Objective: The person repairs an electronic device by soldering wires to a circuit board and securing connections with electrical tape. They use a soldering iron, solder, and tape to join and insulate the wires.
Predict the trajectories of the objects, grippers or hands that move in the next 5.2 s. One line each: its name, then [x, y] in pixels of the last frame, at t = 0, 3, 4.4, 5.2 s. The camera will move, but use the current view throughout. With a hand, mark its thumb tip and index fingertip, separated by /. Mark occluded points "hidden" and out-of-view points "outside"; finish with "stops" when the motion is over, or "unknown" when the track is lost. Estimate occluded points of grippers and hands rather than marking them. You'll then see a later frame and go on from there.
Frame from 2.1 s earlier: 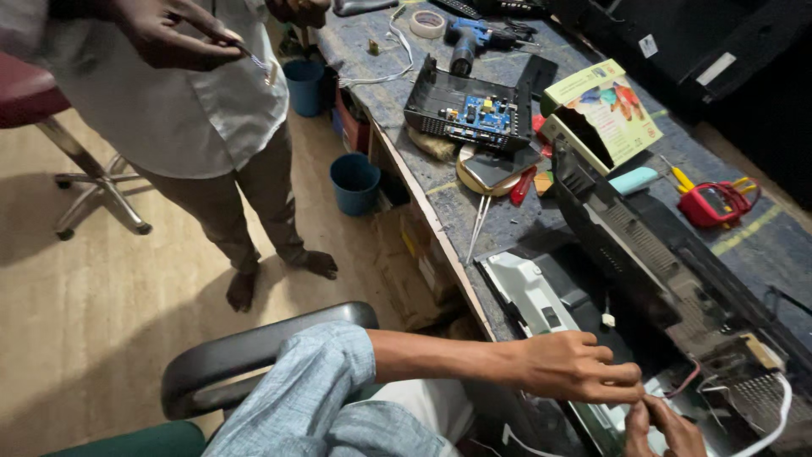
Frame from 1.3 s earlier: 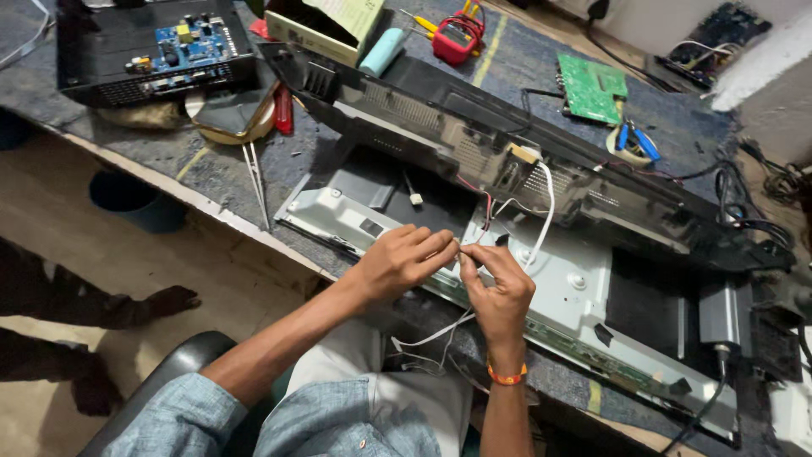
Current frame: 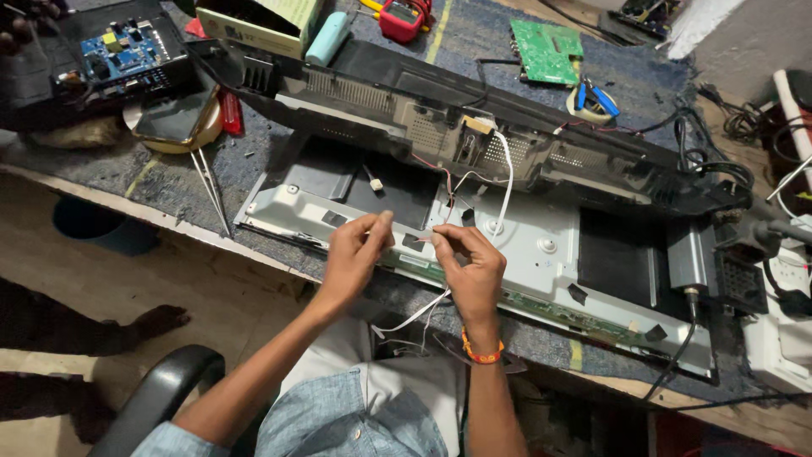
black plastic TV back cover: [469, 140] [469, 140] [463, 127] [564, 50]
TV panel with metal chassis and circuit strip: [476, 248] [476, 248] [476, 248] [470, 194]
thin red and white wires: [441, 228] [449, 187] stops
right hand: [435, 236]/[436, 226] [538, 337]/[541, 328] [510, 184]/[507, 146] [572, 91]/[581, 74]

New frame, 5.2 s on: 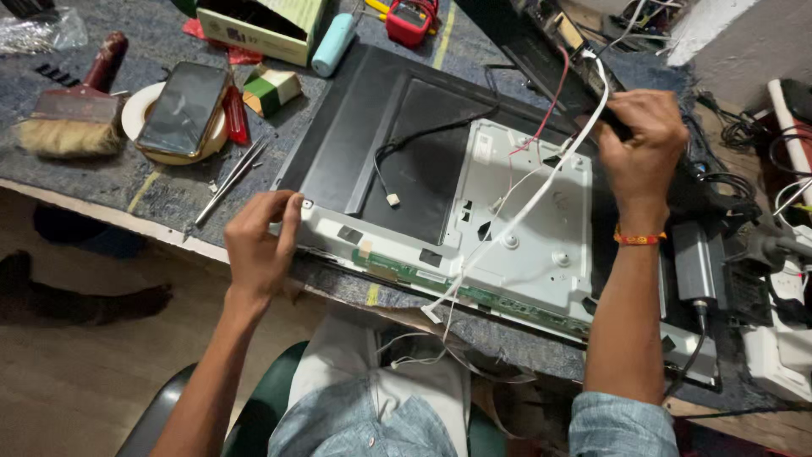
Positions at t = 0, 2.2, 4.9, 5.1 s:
black plastic TV back cover: [571, 70] hidden [486, 138] [486, 138]
TV panel with metal chassis and circuit strip: [482, 222] [469, 244] stops
paintbrush with red handle: [79, 108] outside hidden hidden
soldering station with iron holder: [717, 264] hidden outside outside
grey-handled soldering iron: [794, 250] hidden outside outside
left hand: [298, 196]/[296, 196] [55, 126]/[33, 86] unknown

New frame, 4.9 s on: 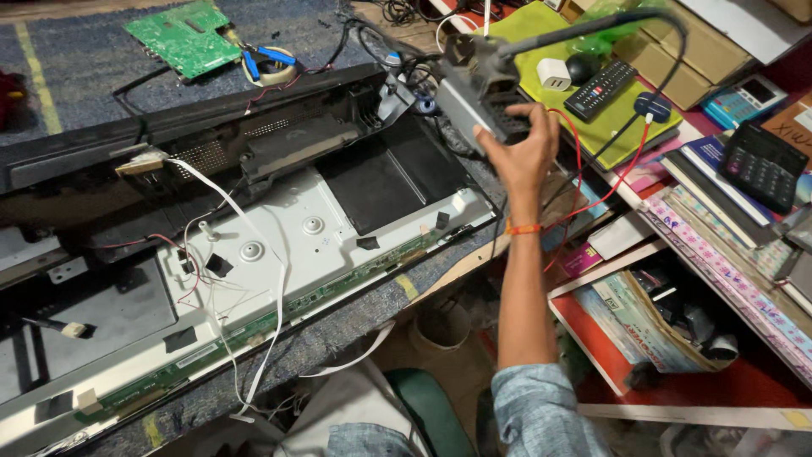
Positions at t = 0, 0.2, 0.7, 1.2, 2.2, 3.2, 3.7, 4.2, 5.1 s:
soldering station with iron holder: [482, 102] [486, 102] [446, 166] [429, 155] [431, 174] stops
grey-handled soldering iron: [543, 39] [539, 42] [491, 127] [462, 112] [466, 120] stops
right hand: [480, 132]/[512, 117] [481, 135]/[513, 120] [439, 201]/[470, 187] [452, 167]/[468, 147] [442, 124]/[449, 112] [560, 342]/[559, 325] [524, 330]/[524, 326] [503, 335]/[504, 334] [558, 445]/[557, 441]

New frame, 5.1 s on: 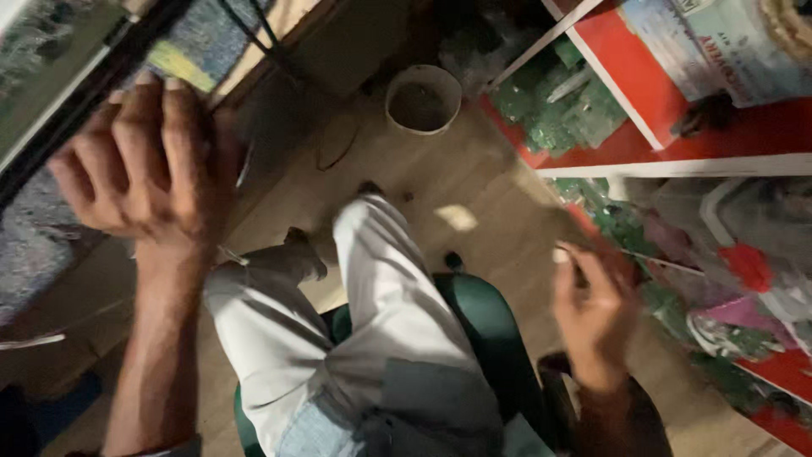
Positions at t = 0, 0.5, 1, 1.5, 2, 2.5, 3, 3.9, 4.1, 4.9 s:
blue solder spool: hidden [409, 196] [411, 187] [450, 136] [176, 67] [234, 137] [61, 70] outside outside outside
right hand: [561, 245]/[561, 239] [405, 206]/[404, 199] [399, 190]/[397, 182] [437, 137]/[452, 104] [174, 77]/[148, 39] [224, 156]/[238, 107] [98, 103]/[46, 35] outside outside outside

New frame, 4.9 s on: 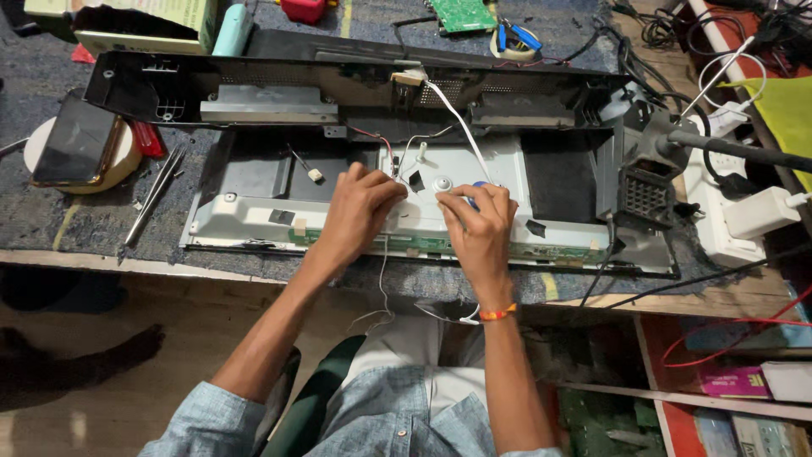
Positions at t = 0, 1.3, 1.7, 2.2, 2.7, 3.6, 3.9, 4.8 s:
grey-handled soldering iron: [717, 146] [717, 146] [717, 146] [717, 146] [727, 148] [475, 244] stops
left hand: [399, 199]/[404, 191] [418, 191]/[414, 165] [420, 189]/[417, 167] [417, 192]/[417, 172] [420, 192]/[419, 177] [425, 192]/[425, 178] stops
right hand: [440, 208]/[439, 196] [566, 190]/[586, 175] [672, 154]/[721, 151] [743, 182]/[714, 202] [788, 138]/[773, 150] [469, 250]/[478, 231] stops

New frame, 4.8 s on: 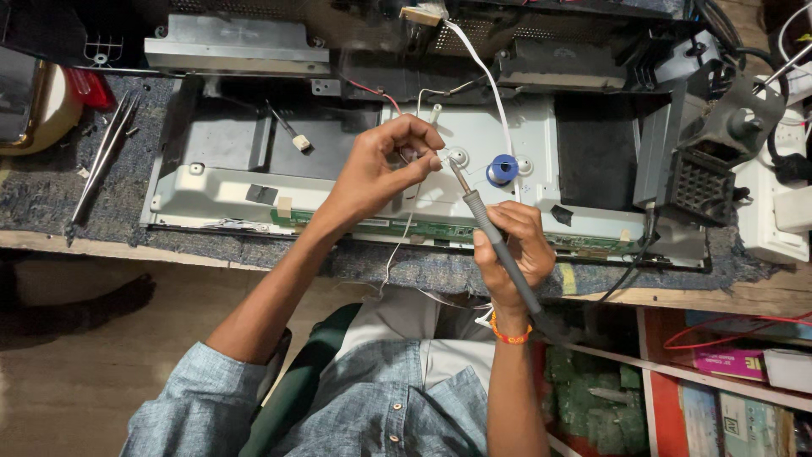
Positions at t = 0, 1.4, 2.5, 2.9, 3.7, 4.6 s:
thin red and white wires: [428, 152] [429, 151] [404, 160] [404, 160] [413, 148] [429, 150]
grey-handled soldering iron: [491, 234] [492, 233] [518, 235] [518, 233] [519, 235] [511, 236]
left hand: [437, 165]/[436, 150] [438, 163]/[440, 148] [366, 159]/[351, 154] [395, 169]/[387, 155] [415, 174]/[432, 135] [438, 156]/[438, 137]
right hand: [480, 232]/[490, 211] [481, 233]/[493, 213] [506, 235]/[522, 214] [505, 228]/[522, 210] [504, 231]/[519, 211] [497, 236]/[511, 213]

